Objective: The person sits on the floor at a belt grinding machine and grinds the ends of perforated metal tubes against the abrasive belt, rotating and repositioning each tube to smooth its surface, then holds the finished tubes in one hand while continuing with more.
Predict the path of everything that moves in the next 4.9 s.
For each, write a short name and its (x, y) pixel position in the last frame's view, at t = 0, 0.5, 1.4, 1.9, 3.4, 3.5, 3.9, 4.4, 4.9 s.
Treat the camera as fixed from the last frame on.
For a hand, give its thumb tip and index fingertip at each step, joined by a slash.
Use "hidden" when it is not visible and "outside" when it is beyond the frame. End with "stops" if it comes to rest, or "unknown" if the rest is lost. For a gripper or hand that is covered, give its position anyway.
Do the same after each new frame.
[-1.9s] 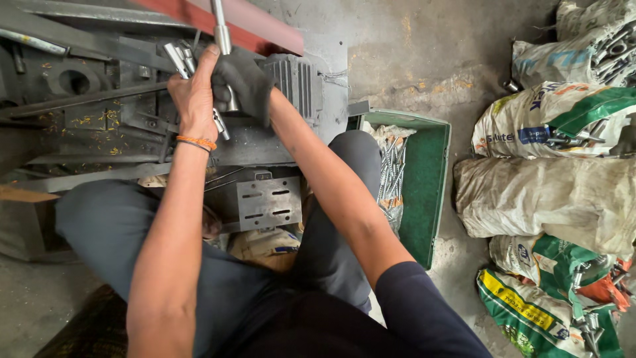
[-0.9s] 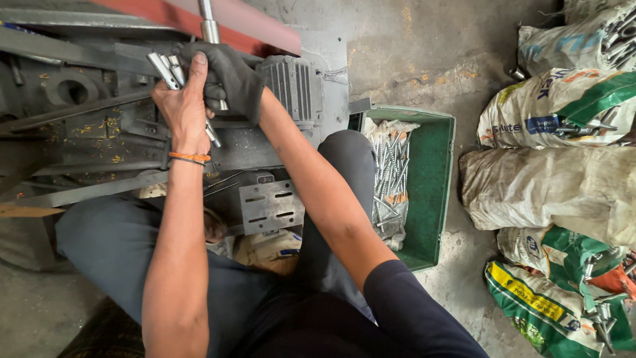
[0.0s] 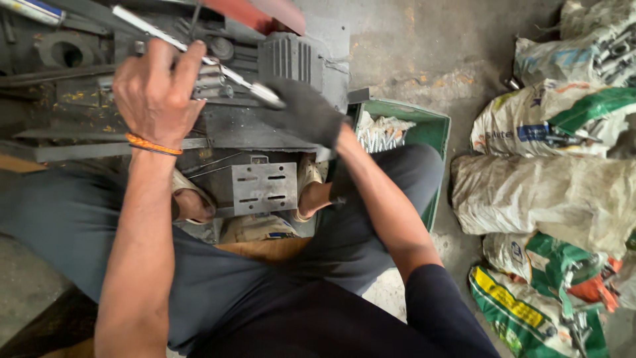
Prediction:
steel holder rod with thick handle: (253, 89) (269, 99) (280, 97) (269, 67) (260, 76) stops
bunch of perforated metal tubes: (174, 84) (96, 68) (201, 69) (249, 112) (243, 123) stops
perforated metal tube: (164, 36) (107, 33) (246, 41) (259, 16) stops
left hand: (194, 63)/(196, 42) (60, 6)/(90, 24) (227, 33)/(222, 34) (255, 78)/(260, 90) (249, 94)/(255, 96) stops
right hand: (254, 115)/(262, 99) (297, 130)/(307, 138) (264, 107)/(268, 102) (253, 73)/(256, 86) (239, 94)/(243, 101) (239, 95)/(243, 105) (241, 95)/(243, 104) (240, 94)/(243, 103) (240, 97)/(245, 109)

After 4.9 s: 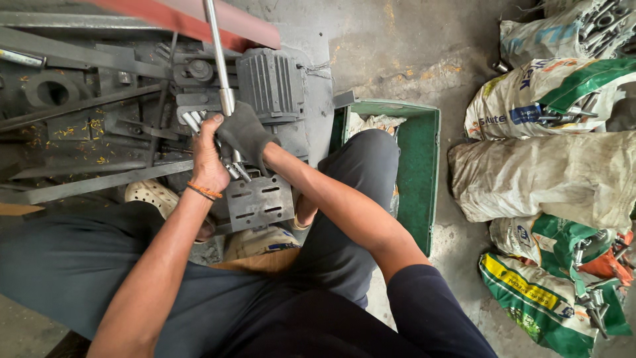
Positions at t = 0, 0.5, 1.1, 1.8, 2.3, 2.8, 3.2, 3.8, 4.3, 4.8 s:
steel holder rod with thick handle: (227, 98) (217, 87) (200, 40) (197, 27) (188, 26) (218, 90) (222, 93) (233, 158) (281, 196) (384, 265)
bunch of perforated metal tubes: (216, 146) (206, 135) (181, 94) (174, 84) (172, 89) (203, 147) (188, 134) (164, 123) (223, 146) (189, 119)
perforated metal tube: (216, 41) (206, 44) (193, 15) (191, 1) outside (205, 31) (188, 39) (195, 108) (259, 124) hidden
left hand: (215, 118)/(223, 118) (207, 106)/(216, 106) (190, 55)/(196, 66) (178, 42)/(182, 69) (168, 41)/(176, 63) (198, 105)/(210, 115) (187, 93)/(200, 102) (185, 100)/(186, 91) (252, 132)/(252, 130) (187, 95)/(189, 88)
right hand: (209, 121)/(216, 132) (200, 107)/(207, 119) (185, 65)/(194, 77) (171, 35)/(179, 55) (158, 36)/(170, 50) (203, 107)/(207, 122) (214, 118)/(216, 119) (225, 186)/(230, 182) (267, 216)/(274, 214) (393, 227)/(399, 247)

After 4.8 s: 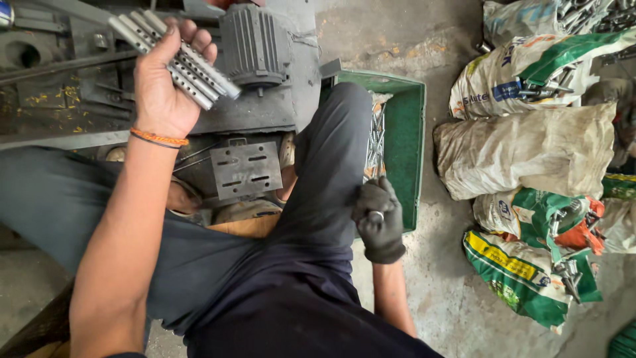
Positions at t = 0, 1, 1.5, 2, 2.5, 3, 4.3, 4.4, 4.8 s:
steel holder rod with thick handle: (375, 215) (278, 152) (229, 56) (223, 47) (216, 47) (213, 48) (206, 46) (205, 45) (200, 38)
bunch of perforated metal tubes: (174, 60) (176, 69) (168, 69) (192, 87) (184, 84) (201, 98) (192, 93) (192, 93) (187, 88)
perforated metal tube: hidden (211, 71) outside outside outside outside outside outside outside
left hand: (171, 31)/(173, 25) (191, 43)/(203, 38) (178, 39)/(184, 38) (172, 52)/(204, 85) (202, 58)/(198, 78) (193, 68)/(215, 81) (195, 62)/(206, 68) (194, 61)/(205, 66) (187, 54)/(199, 59)
right hand: (383, 178)/(389, 196) (274, 170)/(275, 166) (213, 67)/(217, 65) (208, 66)/(214, 68) (198, 58)/(207, 74) (198, 66)/(203, 73) (192, 67)/(199, 73) (189, 63)/(197, 70) (186, 59)/(193, 72)

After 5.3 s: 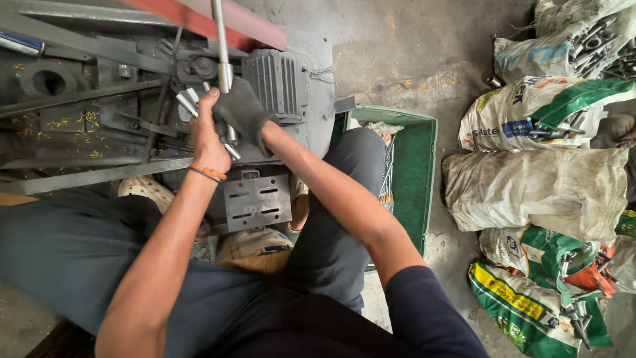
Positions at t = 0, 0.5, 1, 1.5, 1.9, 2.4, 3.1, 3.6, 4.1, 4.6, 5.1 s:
steel holder rod with thick handle: (225, 76) (223, 66) (213, 54) (211, 44) (211, 36) (212, 29) (215, 23) (212, 24) (194, 28) (224, 80) (239, 89)
bunch of perforated metal tubes: (208, 122) (207, 114) (198, 104) (193, 94) (190, 85) (186, 82) (182, 82) (179, 83) (171, 94) (200, 136) (208, 141)
perforated metal tube: (221, 27) (218, 21) (210, 14) (208, 9) (209, 3) outside outside outside outside (215, 25) (219, 38)
left hand: (210, 92)/(224, 95) (209, 80)/(220, 86) (200, 70)/(212, 75) (197, 58)/(207, 64) (199, 48)/(203, 53) (200, 42)/(192, 49) (201, 46)/(193, 63) (202, 54)/(194, 65) (187, 59)/(181, 69) (216, 110)/(211, 120) (234, 124)/(226, 128)
right hand: (207, 94)/(213, 108) (204, 84)/(210, 95) (195, 73)/(201, 82) (192, 62)/(198, 66) (192, 58)/(200, 61) (188, 43)/(196, 57) (190, 34)/(186, 54) (190, 49)/(174, 47) (181, 52)/(172, 59) (211, 121)/(203, 104) (226, 124)/(224, 115)

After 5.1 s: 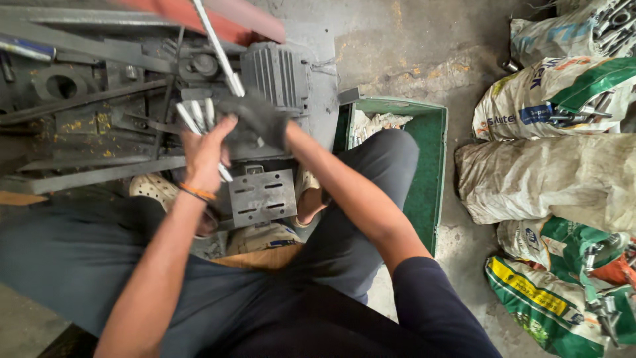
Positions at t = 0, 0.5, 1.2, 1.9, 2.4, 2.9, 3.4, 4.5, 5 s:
steel holder rod with thick handle: (235, 84) (243, 107) (233, 123) (256, 110) (249, 95) (233, 75) (225, 35) (362, 83) (401, 251)
bunch of perforated metal tubes: (206, 137) (140, 115) (80, 110) (207, 120) (210, 128) (175, 113) (158, 113) (134, 92) (156, 98)
perforated metal tube: (212, 33) (142, 77) (77, 71) (229, 54) (237, 40) (224, 25) (221, 10) (375, 25) hidden
left hand: (231, 119)/(224, 123) (145, 104)/(142, 76) (18, 62)/(50, 80) (241, 102)/(235, 103) (226, 96)/(222, 111) (170, 73)/(192, 90) (134, 68)/(169, 88) (109, 59)/(129, 57) (135, 56)/(153, 75)
right hand: (223, 120)/(221, 110) (257, 126)/(257, 108) (251, 151)/(255, 140) (238, 125)/(246, 133) (230, 108)/(232, 122) (218, 91)/(225, 104) (207, 52)/(213, 63) (334, 95)/(347, 114) (400, 212)/(406, 227)

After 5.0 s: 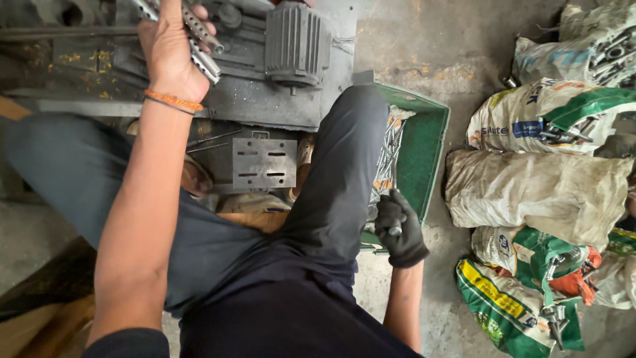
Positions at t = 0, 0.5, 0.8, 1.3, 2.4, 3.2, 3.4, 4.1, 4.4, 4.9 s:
steel holder rod with thick handle: (394, 227) (290, 161) (275, 155) (282, 66) (254, 42) (246, 30) (245, 27) (246, 13) (244, 6) outside
bunch of perforated metal tubes: (182, 32) (183, 35) (181, 37) (242, 69) (238, 79) (228, 69) (228, 66) (226, 52) (226, 45) (222, 29)
perforated metal tube: hidden hidden (188, 26) (272, 3) outside outside outside outside outside outside
left hand: outside/(182, 7) outside/(180, 15) outside/(183, 12) (265, 44)/(267, 64) (243, 54)/(250, 66) (234, 44)/(243, 50) (233, 38)/(241, 45) (233, 22)/(242, 32) (232, 13)/(242, 26) outside/(239, 11)
right hand: (397, 190)/(401, 205) (298, 194)/(291, 187) (280, 180)/(276, 183) (265, 80)/(265, 80) (239, 59)/(241, 65) (228, 49)/(230, 61) (225, 40)/(227, 50) (226, 29)/(225, 36) (224, 17)/(223, 25) (220, 4)/(219, 13)

